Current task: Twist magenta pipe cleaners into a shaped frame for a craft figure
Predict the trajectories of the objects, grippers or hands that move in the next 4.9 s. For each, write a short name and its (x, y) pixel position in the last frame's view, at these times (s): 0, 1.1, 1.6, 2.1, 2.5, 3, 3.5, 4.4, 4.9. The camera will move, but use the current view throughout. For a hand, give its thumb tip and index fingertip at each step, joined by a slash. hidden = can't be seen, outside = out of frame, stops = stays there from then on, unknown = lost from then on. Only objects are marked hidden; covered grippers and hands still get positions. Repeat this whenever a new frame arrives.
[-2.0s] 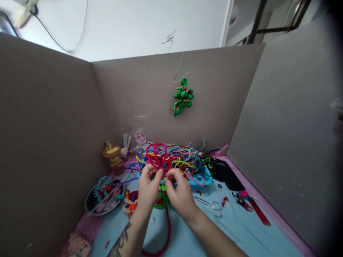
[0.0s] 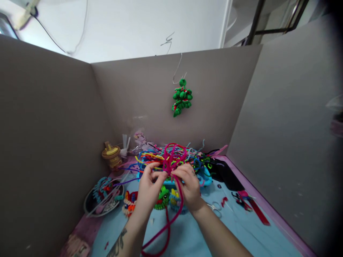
magenta pipe cleaner frame: (170, 163) (171, 169) (171, 167) (166, 166) (158, 161) (167, 166) (167, 164) (159, 158) (164, 160)
left hand: (166, 172)/(160, 165) (169, 177)/(169, 174) (171, 178)/(169, 175) (160, 173)/(159, 170) (151, 167)/(148, 163) (162, 175)/(160, 171) (160, 173)/(158, 168) (152, 167)/(149, 163) (154, 168)/(151, 164)
right hand: (176, 176)/(171, 175) (175, 171)/(174, 174) (176, 169)/(176, 173) (188, 166)/(188, 171) (181, 173)/(179, 171) (191, 163)/(192, 164) (176, 169)/(179, 172) (171, 170)/(176, 164) (170, 168)/(174, 174)

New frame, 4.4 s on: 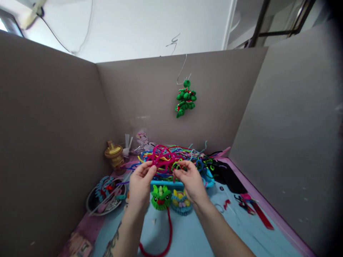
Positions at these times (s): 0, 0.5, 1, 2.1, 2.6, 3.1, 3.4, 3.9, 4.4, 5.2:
magenta pipe cleaner frame: (163, 158) (167, 161) (161, 159) (173, 164) (174, 166) (173, 167) (175, 169) (174, 167) (173, 166) (166, 164)
left hand: (156, 167)/(152, 163) (158, 168)/(155, 164) (153, 165)/(148, 162) (172, 176)/(171, 172) (171, 175)/(169, 171) (167, 173)/(167, 168) (170, 174)/(169, 170) (169, 174)/(168, 169) (170, 175)/(167, 170) (164, 172)/(162, 167)
right hand: (174, 171)/(179, 165) (174, 169)/(177, 174) (177, 188)/(180, 194) (174, 172)/(176, 168) (184, 167)/(185, 169) (180, 174)/(178, 178) (182, 178)/(180, 174) (178, 177)/(173, 175) (177, 178)/(170, 176) (170, 180)/(169, 175)

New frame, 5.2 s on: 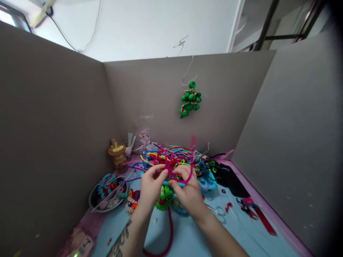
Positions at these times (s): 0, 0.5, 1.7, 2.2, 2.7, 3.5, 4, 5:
magenta pipe cleaner frame: (169, 163) (174, 169) (176, 169) (177, 165) (174, 169) (175, 171) (176, 175) (176, 172)
left hand: (167, 171)/(165, 166) (171, 173)/(171, 169) (173, 175)/(170, 170) (169, 173)/(168, 166) (168, 171)/(164, 165) (172, 175)/(163, 175) (170, 175)/(166, 173) (175, 175)/(171, 170)
right hand: (173, 179)/(172, 175) (177, 176)/(174, 178) (176, 174)/(178, 181) (180, 169)/(184, 178) (175, 180)/(175, 171) (180, 173)/(179, 174) (180, 172)/(179, 175) (179, 170)/(178, 172)

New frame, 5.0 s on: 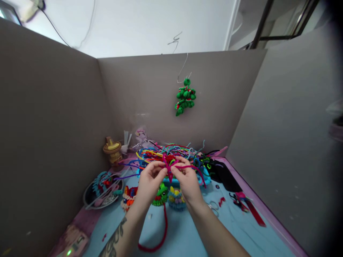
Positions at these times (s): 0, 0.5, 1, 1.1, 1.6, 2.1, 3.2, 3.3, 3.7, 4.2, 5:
magenta pipe cleaner frame: (169, 168) (164, 164) (163, 161) (162, 162) (161, 167) (158, 168) (169, 177) (167, 173) (166, 176) (164, 172) (175, 224)
left hand: (168, 170)/(165, 166) (157, 164)/(153, 161) (153, 163)/(148, 160) (153, 163)/(148, 160) (152, 178)/(146, 173) (151, 176)/(145, 174) (162, 185)/(156, 179) (159, 182)/(153, 176) (159, 181)/(155, 178) (153, 179)/(148, 174) (166, 230)/(161, 220)
right hand: (173, 166)/(172, 168) (175, 166)/(175, 170) (174, 171)/(173, 170) (174, 171)/(174, 174) (175, 177)/(177, 179) (183, 183)/(180, 179) (185, 185)/(186, 172) (182, 184)/(181, 177) (185, 183)/(184, 187) (188, 179)/(187, 182) (188, 220)/(190, 226)

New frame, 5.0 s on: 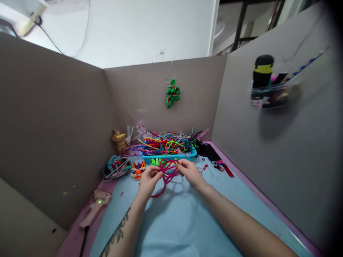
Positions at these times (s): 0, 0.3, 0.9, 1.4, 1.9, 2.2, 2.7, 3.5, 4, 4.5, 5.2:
magenta pipe cleaner frame: (168, 170) (171, 175) (171, 175) (171, 174) (165, 177) (161, 171) (171, 182) (173, 180) (173, 179) (169, 177) (164, 171)
left hand: (163, 173)/(160, 171) (167, 180)/(164, 178) (166, 180)/(162, 177) (167, 180)/(162, 178) (158, 174)/(154, 172) (156, 173)/(152, 170) (167, 181)/(166, 176) (171, 184)/(169, 180) (170, 185)/(168, 180) (164, 178)/(161, 174) (163, 178)/(160, 176)
right hand: (175, 165)/(178, 170) (178, 172)/(182, 178) (173, 179)/(175, 182) (170, 184)/(170, 178) (170, 188)/(173, 179) (173, 186)/(172, 177) (177, 182)/(173, 181) (177, 183)/(174, 183) (176, 184)/(173, 184) (179, 181)/(178, 180) (167, 192)/(165, 194)

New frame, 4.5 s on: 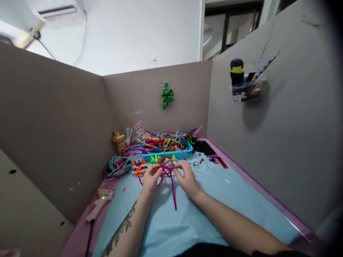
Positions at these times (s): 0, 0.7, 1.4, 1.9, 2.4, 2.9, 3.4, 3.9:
magenta pipe cleaner frame: (167, 168) (162, 163) (169, 172) (170, 172) (170, 166) stops
left hand: (162, 169)/(160, 166) (162, 169)/(159, 168) (165, 171)/(163, 168) (168, 173)/(166, 171) (170, 175)/(169, 174) (169, 175)/(169, 172) (169, 175)/(166, 168) (168, 175)/(166, 169)
right hand: (176, 170)/(175, 170) (166, 181)/(164, 183) (172, 174)/(169, 172) (171, 175)/(171, 177) (172, 173)/(174, 177) (173, 172)/(174, 174) (172, 173)/(173, 177) (172, 174)/(173, 178)

